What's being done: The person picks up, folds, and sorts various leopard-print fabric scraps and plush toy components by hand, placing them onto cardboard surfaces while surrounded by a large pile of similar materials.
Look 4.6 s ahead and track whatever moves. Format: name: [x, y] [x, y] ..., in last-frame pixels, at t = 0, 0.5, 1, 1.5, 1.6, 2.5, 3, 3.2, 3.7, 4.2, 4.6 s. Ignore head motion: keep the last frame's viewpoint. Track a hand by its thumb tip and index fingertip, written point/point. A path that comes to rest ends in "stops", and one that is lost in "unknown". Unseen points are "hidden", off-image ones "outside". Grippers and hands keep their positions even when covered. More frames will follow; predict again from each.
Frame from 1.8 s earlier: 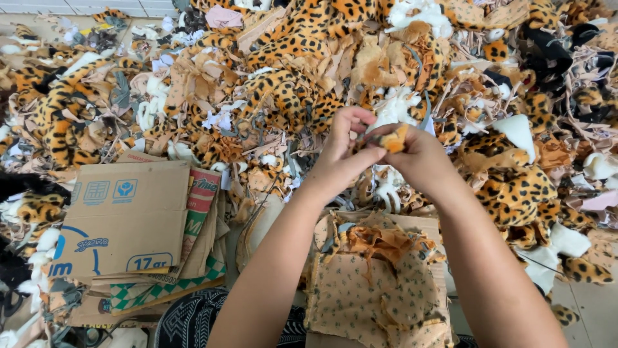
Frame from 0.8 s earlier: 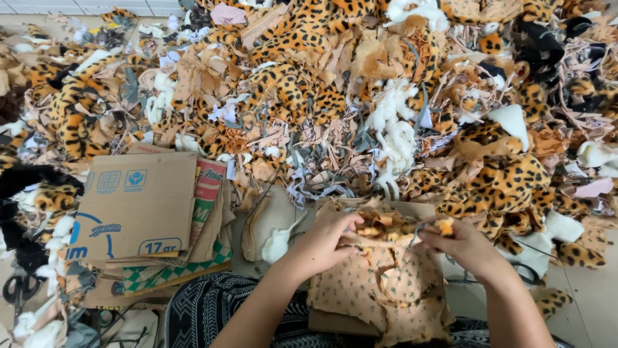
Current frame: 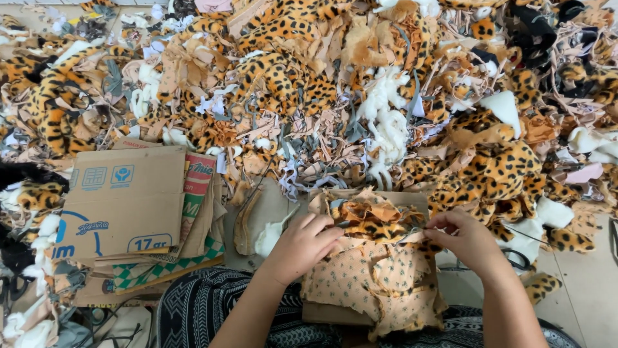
long leopard-print fabric strip: [381, 233] [364, 231] stops
beige fabric scrap: hidden hidden hidden hidden hidden hidden hidden hidden [273, 111] [310, 133] [315, 143]
left hand: [338, 239]/[337, 235] [326, 202]/[327, 197] [327, 147]/[333, 146] [314, 152]/[325, 149] [314, 153]/[323, 150] [301, 167]/[304, 173] [321, 147]/[315, 137] [331, 134]/[321, 111] [288, 118]/[293, 132] [316, 121]/[315, 119] [316, 130]/[315, 133]
right hand: [428, 234]/[428, 228] [404, 202]/[404, 196] [343, 166]/[342, 169] [324, 161]/[338, 152] [329, 160]/[335, 158] [382, 177]/[379, 178] [344, 132]/[332, 131] [327, 132]/[317, 131] [350, 152]/[344, 154] [358, 73]/[350, 62] [364, 146]/[356, 145]

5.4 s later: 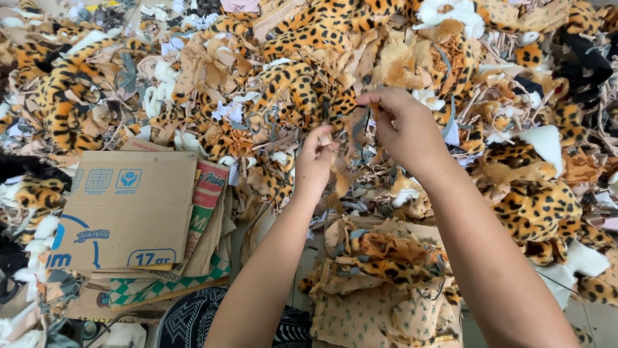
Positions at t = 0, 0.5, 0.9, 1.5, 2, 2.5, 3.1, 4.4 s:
beige fabric scrap: [337, 174] [336, 157] hidden hidden hidden [412, 316] [410, 294] [380, 298]
gray and leopard-print fabric strip: [359, 126] [377, 133] [425, 165] [435, 279] [395, 296] [396, 306] [398, 319] hidden
left hand: [330, 147]/[333, 130] [348, 144]/[355, 121] [423, 181]/[413, 177] [452, 285]/[439, 272] [372, 307]/[365, 291] [402, 305]/[429, 293] [350, 305]/[363, 300] [346, 304]/[339, 300]
right hand: [381, 117]/[359, 101] [398, 121]/[378, 113] [463, 155]/[438, 144] [414, 309]/[413, 256] [429, 306]/[417, 290] outside/[414, 264] [441, 322]/[432, 305] [420, 305]/[418, 300]

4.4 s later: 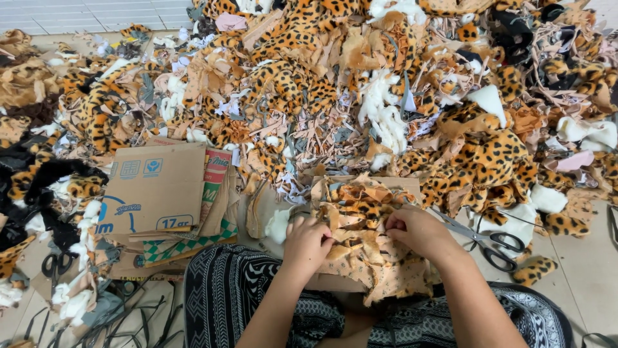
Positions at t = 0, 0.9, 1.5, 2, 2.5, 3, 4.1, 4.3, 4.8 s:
golden-tan fur strip: hidden hidden hidden hidden hidden [339, 143] [373, 218] [377, 246] [386, 238]
left hand: [333, 242]/[327, 240] [336, 201]/[337, 184] [302, 146]/[307, 142] [313, 151]/[315, 143] [310, 155]/[312, 149] [305, 173]/[307, 172] [374, 220]/[378, 212] [386, 234]/[391, 226] [363, 246]/[370, 247]
right hand: [391, 232]/[390, 230] [380, 188]/[377, 179] [317, 159]/[318, 157] [344, 127]/[344, 115] [358, 172]/[358, 168] [343, 135]/[349, 129] [380, 242]/[373, 194] [389, 225]/[373, 207] [416, 217]/[408, 226]

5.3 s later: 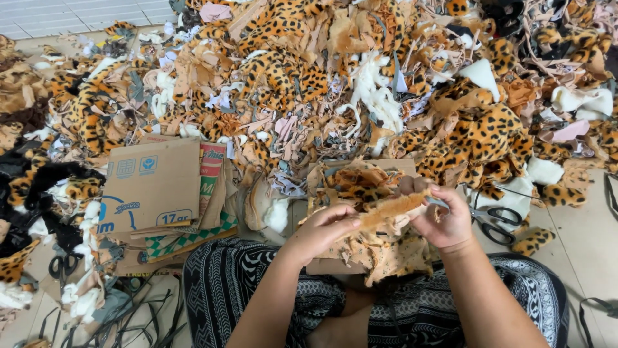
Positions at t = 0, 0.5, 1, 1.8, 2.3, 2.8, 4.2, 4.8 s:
golden-tan fur strip: [388, 210] [375, 209] [374, 218] [370, 221] [372, 226] [360, 219] hidden hidden
small tan fur scrap: hidden hidden hidden hidden hidden hidden [343, 61] [320, 63]
left hand: [354, 225]/[358, 229] [357, 215]/[365, 223] [342, 227]/[341, 227] [328, 216]/[331, 213] [337, 221]/[340, 221] [353, 218]/[346, 183] [303, 126]/[315, 126] [324, 71]/[322, 68]
right hand: [429, 188]/[430, 200] [404, 195]/[404, 211] [404, 224]/[407, 225] [411, 222]/[420, 213] [404, 225]/[404, 221] [355, 223]/[372, 184] [358, 74]/[355, 61] [327, 93]/[328, 62]

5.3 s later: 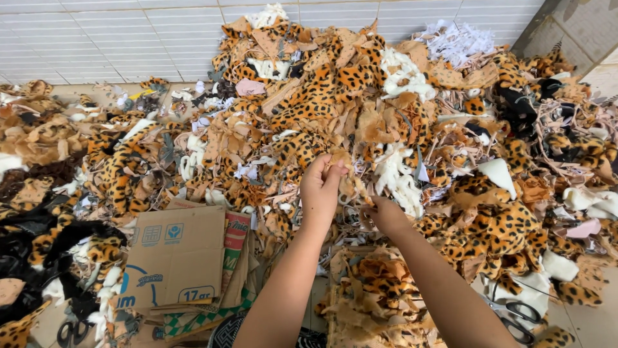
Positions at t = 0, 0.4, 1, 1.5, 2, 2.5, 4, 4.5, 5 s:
small tan fur scrap: [346, 169] [348, 166] [384, 198] [416, 274] [416, 322] [401, 330] [392, 332] hidden hidden
left hand: [339, 164]/[342, 161] [348, 167]/[351, 166] [341, 211]/[347, 195] [414, 282]/[417, 239] outside/[435, 305] [372, 327]/[377, 320] outside [335, 249]/[336, 244] [334, 210]/[335, 212]
right hand: [368, 211]/[369, 199] [341, 205]/[339, 185] [383, 220]/[383, 198] [424, 294]/[421, 267] [434, 330]/[434, 313] outside/[431, 344] outside [394, 292]/[386, 291] [369, 222]/[361, 221]

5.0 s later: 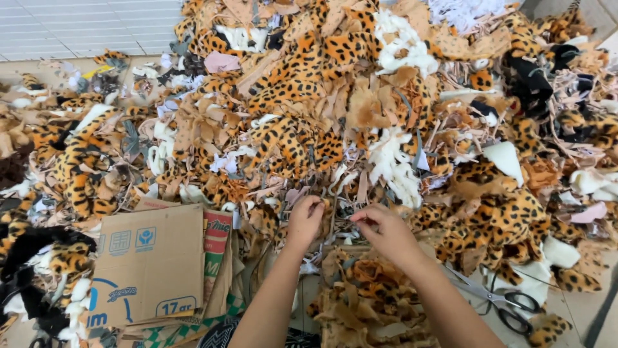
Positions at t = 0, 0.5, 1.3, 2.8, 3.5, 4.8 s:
small orange leopard-print scrap: hidden [369, 264] outside hidden hidden hidden
left hand: [323, 204]/[324, 205] [362, 267]/[362, 263] outside/[390, 344] [329, 204]/[333, 198] [335, 202]/[338, 191] [359, 306]/[382, 302]
right hand: [361, 223]/[353, 222] [371, 280]/[365, 247] outside [346, 213]/[339, 220] [373, 209]/[369, 202] [447, 303]/[438, 288]

